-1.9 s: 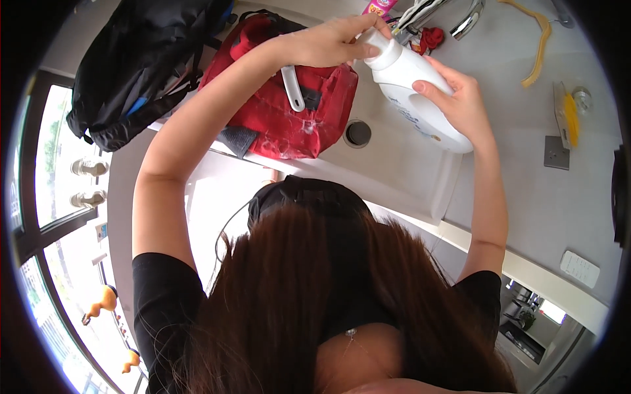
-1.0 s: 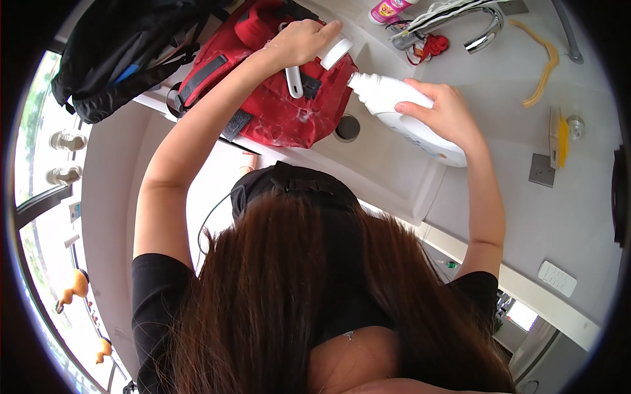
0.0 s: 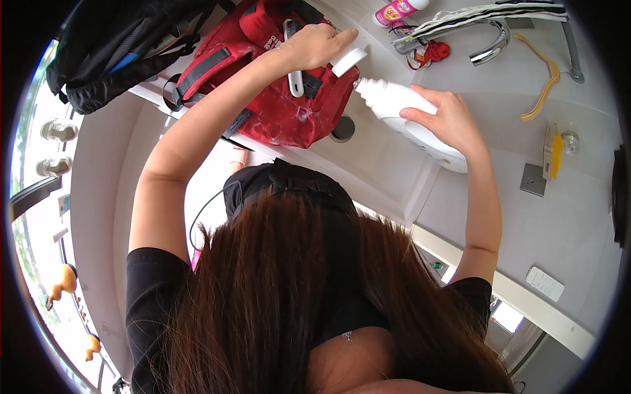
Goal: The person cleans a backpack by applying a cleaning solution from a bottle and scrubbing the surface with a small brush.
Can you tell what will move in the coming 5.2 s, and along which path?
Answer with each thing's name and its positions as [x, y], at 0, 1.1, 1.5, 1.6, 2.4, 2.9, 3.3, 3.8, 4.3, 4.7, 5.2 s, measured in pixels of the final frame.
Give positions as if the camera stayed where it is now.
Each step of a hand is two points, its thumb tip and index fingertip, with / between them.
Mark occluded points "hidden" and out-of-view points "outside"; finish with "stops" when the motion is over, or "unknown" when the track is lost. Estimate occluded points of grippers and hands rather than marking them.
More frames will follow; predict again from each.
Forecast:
white detergent bottle: [415, 122] [421, 128] [412, 107] [410, 96] outside outside stops
translucent white bottle cap: [347, 59] [384, 43] [402, 38] [400, 21] outside outside hidden hidden hidden hidden hidden
white and teal scrub brush: [295, 75] [295, 75] [295, 75] [295, 75] [295, 75] [295, 75] [292, 72] [359, 89] [321, 120] [323, 115] [368, 83]
red backpack: [271, 87] [271, 87] [271, 87] [271, 87] [271, 87] [271, 87] [271, 87] [268, 67] [263, 70] [262, 71] [275, 70]
left hand: [345, 40]/[352, 36] [405, 19]/[374, 22] [415, 44]/[419, 29] [415, 30]/[418, 14] outside outside [356, 9]/outside [327, 105]/[319, 81] [308, 60]/[315, 89] [298, 56]/[318, 88] [326, 65]/[327, 90]
right hand: [405, 112]/[414, 89] [432, 119]/[432, 97] [426, 92]/[422, 75] [426, 84]/[423, 68] outside outside [283, 54]/[304, 39] [355, 96]/[362, 82] [319, 129]/[331, 106] [322, 125]/[332, 105] [359, 83]/[368, 77]

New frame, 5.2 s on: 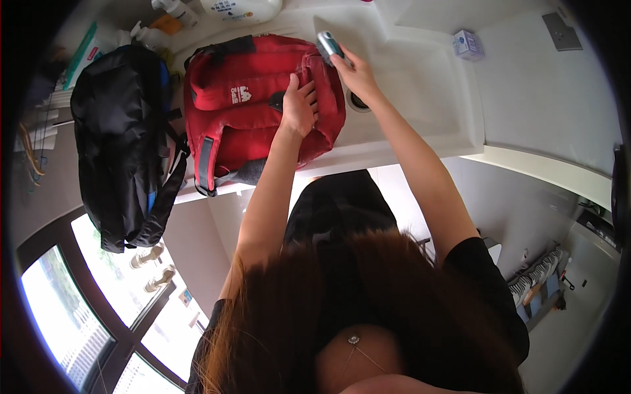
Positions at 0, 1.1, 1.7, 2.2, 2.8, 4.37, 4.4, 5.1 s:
white and teal scrub brush: [335, 52] [307, 93] [285, 90] [296, 114] [299, 31] [306, 103] [307, 111] [295, 66]
red backpack: [260, 106] [237, 109] [240, 108] [243, 106] stops
left hand: [285, 75]/[312, 85] [297, 142]/[304, 126] [302, 147]/[307, 136] [303, 142]/[307, 134] [309, 138]/[308, 129] stops
right hand: [327, 60]/[332, 46] [309, 103]/[301, 82] [292, 102]/[280, 86] [302, 119]/[288, 102] [296, 40]/[291, 24] [309, 103]/[306, 92] [311, 111]/[309, 102] [307, 73]/[310, 70]

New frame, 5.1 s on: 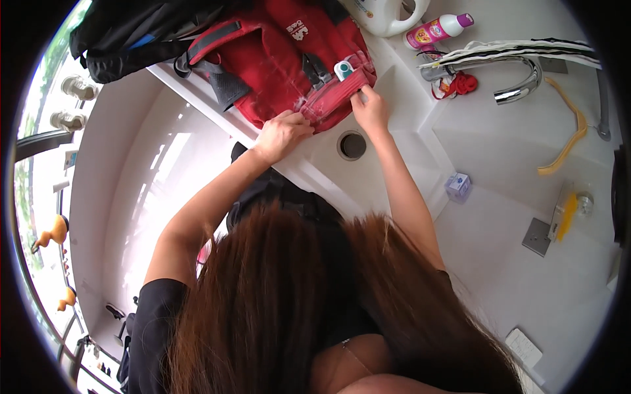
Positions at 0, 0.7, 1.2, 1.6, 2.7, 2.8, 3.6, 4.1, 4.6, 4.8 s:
white and teal scrub brush: [351, 81] [352, 78] [334, 133] [345, 84] [355, 73] [378, 71] [340, 69] [316, 44] [355, 75] [325, 63]
red backpack: [288, 61] [287, 63] [285, 62] [287, 66] [292, 59] [301, 59] [294, 56] [287, 55] stops
left hand: [304, 137]/[309, 131] [305, 137]/[310, 132] [306, 135]/[311, 131] [305, 136]/[310, 132] [301, 133]/[305, 129] [308, 132]/[312, 128] [325, 103]/[316, 66] [329, 97]/[313, 57] [319, 111]/[336, 97] [320, 115]/[335, 102]
right hand: [351, 94]/[355, 95] [354, 94]/[358, 93] [328, 126]/[323, 123] [345, 103]/[351, 98] [353, 80]/[360, 61] [375, 75]/[384, 63] [335, 81]/[343, 58] [315, 53]/[321, 36] [357, 86]/[353, 63] [327, 71]/[318, 51]

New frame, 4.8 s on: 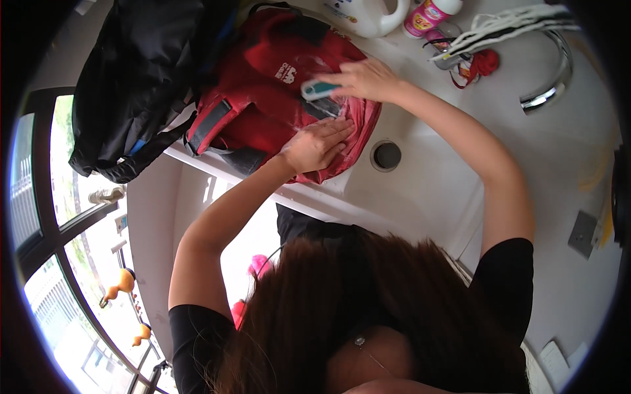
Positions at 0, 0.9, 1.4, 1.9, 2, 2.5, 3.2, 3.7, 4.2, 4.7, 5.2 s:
white and teal scrub brush: [330, 88] [311, 96] [358, 111] [279, 80] [300, 79] [313, 94] [360, 94] [293, 48] [331, 155] [364, 111] [327, 154]
left hand: [341, 145]/[352, 128] [352, 173]/[364, 142] [352, 172]/[364, 141] [351, 169]/[365, 140] [349, 167]/[363, 139] [350, 170]/[363, 143] [352, 168]/[365, 141] [354, 166]/[368, 142] [317, 177]/[316, 159] [332, 168]/[316, 150] [318, 141]/[322, 148]
right hand: [335, 95]/[317, 77] [301, 116]/[280, 114] [348, 127]/[324, 122] [270, 95]/[253, 89] [294, 97]/[273, 91] [305, 109]/[284, 104] [354, 108]/[334, 99] [290, 52]/[281, 42] [333, 160]/[330, 136] [358, 116]/[365, 94] [323, 160]/[332, 137]

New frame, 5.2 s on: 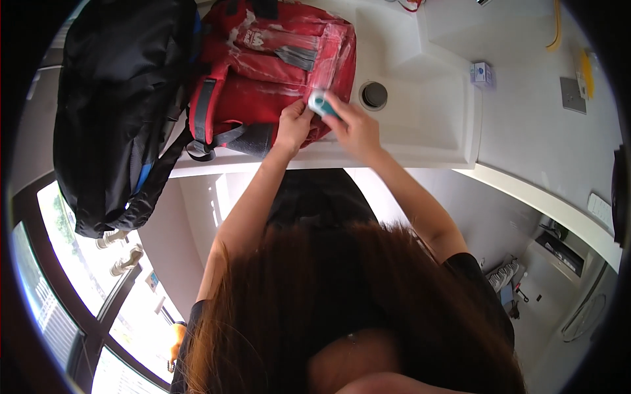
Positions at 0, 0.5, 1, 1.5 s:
white and teal scrub brush: [328, 108] [341, 73] [323, 80] [318, 89]
red backpack: [273, 75] [271, 69] [269, 73] [258, 66]
left hand: [313, 103]/[319, 108] [305, 90]/[314, 92] [292, 94]/[303, 93] [279, 90]/[289, 88]
right hand: [327, 115]/[327, 91] [335, 82]/[335, 60] [320, 88]/[317, 65] [319, 98]/[313, 75]

